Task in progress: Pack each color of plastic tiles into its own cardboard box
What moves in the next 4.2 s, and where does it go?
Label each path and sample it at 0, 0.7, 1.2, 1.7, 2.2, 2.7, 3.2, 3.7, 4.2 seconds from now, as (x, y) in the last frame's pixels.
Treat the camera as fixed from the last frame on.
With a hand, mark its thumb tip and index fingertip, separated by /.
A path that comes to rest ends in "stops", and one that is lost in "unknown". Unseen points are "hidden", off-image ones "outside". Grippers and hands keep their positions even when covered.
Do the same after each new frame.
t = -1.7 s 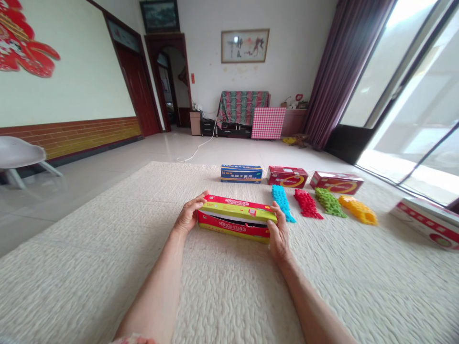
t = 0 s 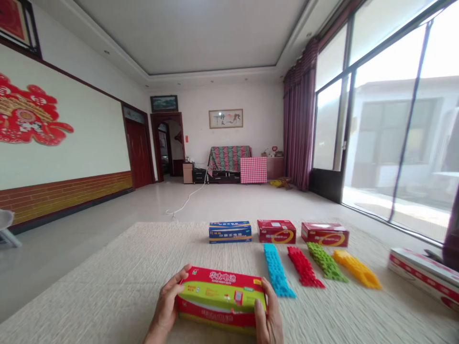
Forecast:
red and yellow cardboard box: (220, 297) (210, 272) (208, 259) (207, 249) (203, 245) (201, 242) stops
left hand: (183, 285)/(186, 274) (196, 288)/(205, 266) (198, 270)/(207, 255) (198, 259)/(205, 246) (198, 254)/(206, 242) (230, 251)/(236, 238) (270, 244)/(269, 241) (248, 229)/(247, 218) (237, 233)/(239, 217)
right hand: (260, 300)/(262, 282) (243, 275)/(247, 262) (234, 267)/(238, 255) (231, 265)/(233, 250) (229, 274)/(227, 252) (250, 278)/(240, 265) (276, 293)/(281, 267) (278, 272)/(278, 255) (247, 288)/(243, 286)

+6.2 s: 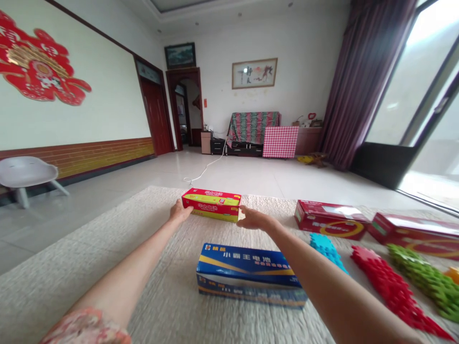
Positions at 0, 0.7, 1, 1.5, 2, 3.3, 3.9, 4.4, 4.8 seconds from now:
blue cardboard box: (250, 273) (249, 270) (252, 287) (253, 286) (250, 281) (257, 299) (258, 301) (257, 304) (255, 309)
left hand: (192, 207)/(185, 203) (217, 266)/(216, 244) (210, 290)/(209, 260) (208, 319)/(201, 264) (202, 329)/(202, 263) (198, 303)/(210, 283) (202, 297)/(203, 261) (199, 297)/(207, 283) (199, 298)/(208, 293)

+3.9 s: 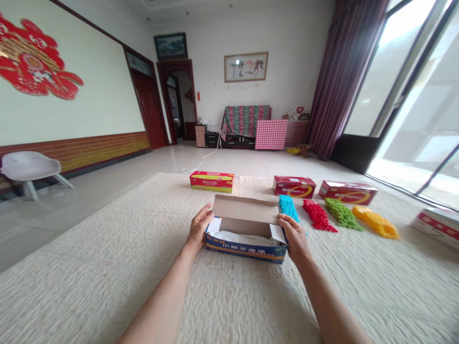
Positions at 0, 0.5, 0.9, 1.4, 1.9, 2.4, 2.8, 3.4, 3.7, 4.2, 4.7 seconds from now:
blue cardboard box: (245, 235) (245, 236) (244, 239) (243, 237) (245, 236) (243, 236) (241, 223) (243, 224) (241, 225) (239, 219) (243, 219)
left hand: (214, 213)/(212, 204) (212, 215)/(215, 213) (212, 215)/(216, 217) (213, 215)/(216, 216) (217, 217)/(219, 214) (222, 221)/(229, 212) (216, 201)/(219, 195) (210, 210)/(215, 201) (214, 210)/(218, 207) (214, 204)/(215, 201) (217, 204)/(219, 202)
right hand: (279, 218)/(277, 217) (278, 219)/(271, 217) (274, 226)/(269, 220) (272, 228)/(272, 213) (289, 225)/(288, 212) (284, 225)/(281, 224) (271, 231)/(275, 215) (270, 231)/(275, 215) (271, 230)/(276, 215) (271, 229)/(278, 213) (276, 233)/(277, 215)

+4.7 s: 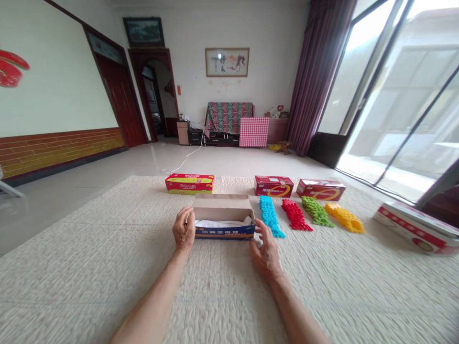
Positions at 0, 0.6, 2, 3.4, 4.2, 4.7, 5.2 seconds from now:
right hand: (255, 239)/(256, 220) (255, 238)/(256, 219) (281, 236)/(277, 233) (272, 232)/(270, 217) (272, 233)/(271, 218) (273, 233)/(275, 219) (276, 233)/(278, 221)

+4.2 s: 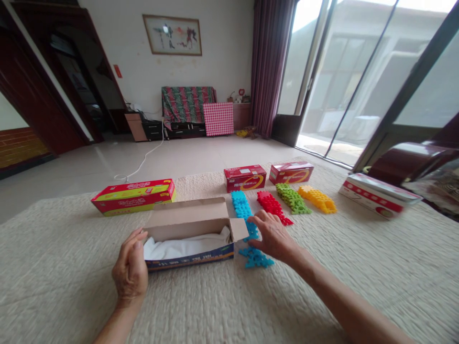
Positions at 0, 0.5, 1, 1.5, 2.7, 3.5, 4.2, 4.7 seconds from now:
blue plastic tile: hidden hidden (254, 232) (258, 239) (190, 229) (156, 249) (161, 249) (164, 250)
right hand: (252, 241)/(248, 223) (253, 241)/(252, 222) (256, 240)/(256, 224) (262, 245)/(256, 229) (199, 233)/(184, 217) (161, 241)/(138, 247) unknown

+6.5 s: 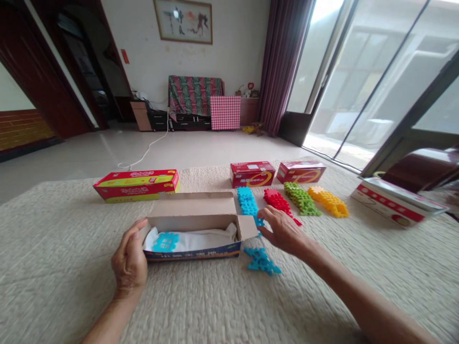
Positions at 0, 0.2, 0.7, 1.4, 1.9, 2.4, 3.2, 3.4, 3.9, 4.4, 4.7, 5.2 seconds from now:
blue plastic frame tile: (258, 223) (259, 224) (265, 235) (264, 236) (267, 228) (193, 228) (165, 233) (162, 236) (162, 242) stops
right hand: (261, 227)/(258, 221) (265, 222)/(263, 222) (267, 243)/(266, 231) (261, 245)/(263, 231) (272, 234)/(267, 221) (196, 240)/(194, 225) (165, 242)/(165, 234) (165, 240)/(166, 231) (178, 232)/(177, 243) (177, 236)/(178, 247) (177, 239)/(178, 246) (258, 204)/(253, 204)

